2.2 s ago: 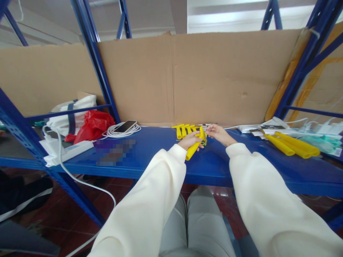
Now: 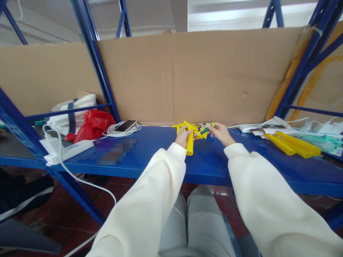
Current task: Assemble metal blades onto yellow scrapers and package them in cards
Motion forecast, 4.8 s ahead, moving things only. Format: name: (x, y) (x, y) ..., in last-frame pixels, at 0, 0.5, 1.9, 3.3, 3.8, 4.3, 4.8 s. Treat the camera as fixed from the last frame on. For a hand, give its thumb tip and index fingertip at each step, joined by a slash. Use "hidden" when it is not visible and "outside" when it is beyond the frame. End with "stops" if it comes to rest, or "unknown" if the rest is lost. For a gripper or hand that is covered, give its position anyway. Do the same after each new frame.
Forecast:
green and yellow screwdriver: (204, 131) (219, 122) (217, 123) (218, 124) (219, 125) (217, 125) (219, 123)
left hand: (193, 130)/(189, 123) (197, 133)/(193, 125) (199, 137)/(198, 129) (200, 136)/(198, 128) (199, 137)/(197, 128) (200, 139)/(198, 130) (200, 139)/(199, 130)
right hand: (203, 124)/(208, 128) (227, 110)/(226, 119) (223, 112)/(224, 120) (224, 113)/(226, 121) (224, 113)/(227, 121) (221, 112)/(224, 119) (226, 110)/(228, 119)

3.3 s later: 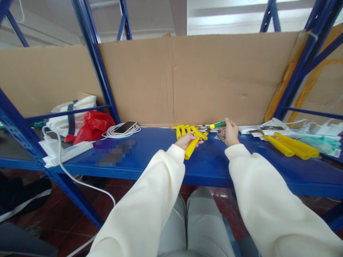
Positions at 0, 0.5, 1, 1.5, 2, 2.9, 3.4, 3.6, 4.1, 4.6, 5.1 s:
right hand: (223, 114)/(225, 123) (223, 115)/(226, 123) (220, 114)/(224, 120) (225, 112)/(227, 120) (225, 112)/(227, 121) (219, 114)/(222, 119) (220, 111)/(220, 117) (220, 111)/(220, 118) (218, 113)/(224, 120) (223, 109)/(219, 118) (220, 112)/(223, 120)

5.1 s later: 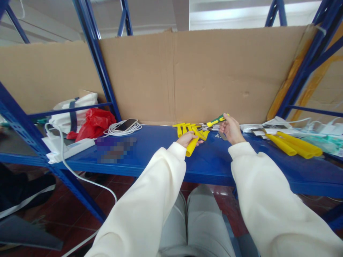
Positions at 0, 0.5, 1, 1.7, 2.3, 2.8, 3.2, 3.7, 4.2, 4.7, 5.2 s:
left hand: (198, 137)/(199, 130) (199, 136)/(198, 129) (199, 134)/(196, 126) (195, 133)/(192, 124) stops
right hand: (221, 110)/(225, 119) (225, 106)/(223, 117) (223, 109)/(225, 118) (223, 109)/(223, 120) (219, 111)/(221, 119) (221, 111)/(223, 120) (218, 112)/(221, 118) (221, 111)/(222, 119) (218, 113)/(222, 120) (220, 111)/(221, 119) (216, 114)/(220, 120)

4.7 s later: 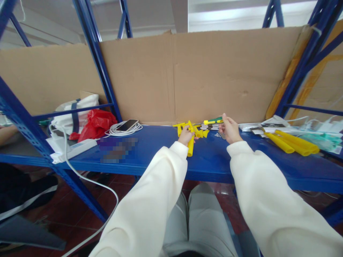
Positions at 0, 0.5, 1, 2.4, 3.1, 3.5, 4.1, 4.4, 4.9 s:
green and yellow screwdriver: (212, 121) (211, 120) (211, 122) (220, 123) (205, 140) stops
right hand: (220, 111)/(220, 118) (215, 113)/(220, 119) (215, 112)/(220, 121) (224, 112)/(228, 119) (205, 135)/(211, 136) (208, 137)/(213, 139) stops

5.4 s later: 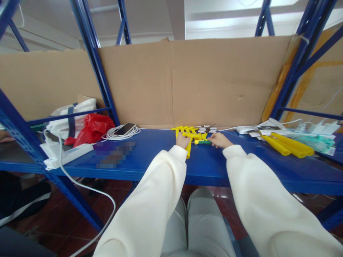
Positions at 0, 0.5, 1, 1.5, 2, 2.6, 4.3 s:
yellow scraper: (189, 147) (189, 147) (189, 147) (189, 147) (189, 147) (189, 147) (185, 137)
black and white packaging card: (211, 128) (211, 128) (211, 128) (210, 128) (209, 122) (199, 122) (202, 121)
left hand: (188, 138)/(185, 132) (185, 134)/(189, 133) (197, 145)/(201, 145) (195, 140)/(201, 139) (194, 138)/(200, 138) (188, 130)/(189, 128) (185, 132)/(181, 128)
right hand: (208, 139)/(209, 142) (206, 135)/(206, 138) (201, 136)/(201, 139) (211, 127)/(209, 123) (211, 123)/(208, 122) (203, 125)/(206, 125) (205, 122)/(210, 126)

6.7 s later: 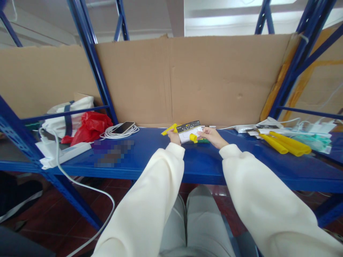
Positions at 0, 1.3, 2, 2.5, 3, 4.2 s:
yellow scraper: (181, 133) (206, 144) (207, 146) (208, 144) (266, 136) (274, 144)
black and white packaging card: (190, 131) (197, 123) (195, 130) (193, 128) (255, 108) (266, 125)
left hand: (176, 122)/(180, 124) (187, 120)/(190, 123) (188, 131)/(184, 128) (185, 128)/(180, 126) (190, 132)/(189, 128) (191, 136)/(195, 137)
right hand: (196, 132)/(203, 134) (201, 124)/(208, 128) (199, 131)/(201, 126) (200, 139)/(193, 135) (258, 121)/(251, 117) (265, 131)/(261, 130)

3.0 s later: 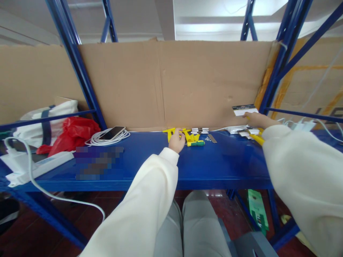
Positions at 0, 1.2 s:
yellow scraper: (256, 136) (264, 143)
black and white packaging card: (245, 110) (256, 125)
left hand: (183, 135)/(182, 131) (184, 140)/(188, 140)
right hand: (248, 122)/(241, 118) (254, 132)/(251, 131)

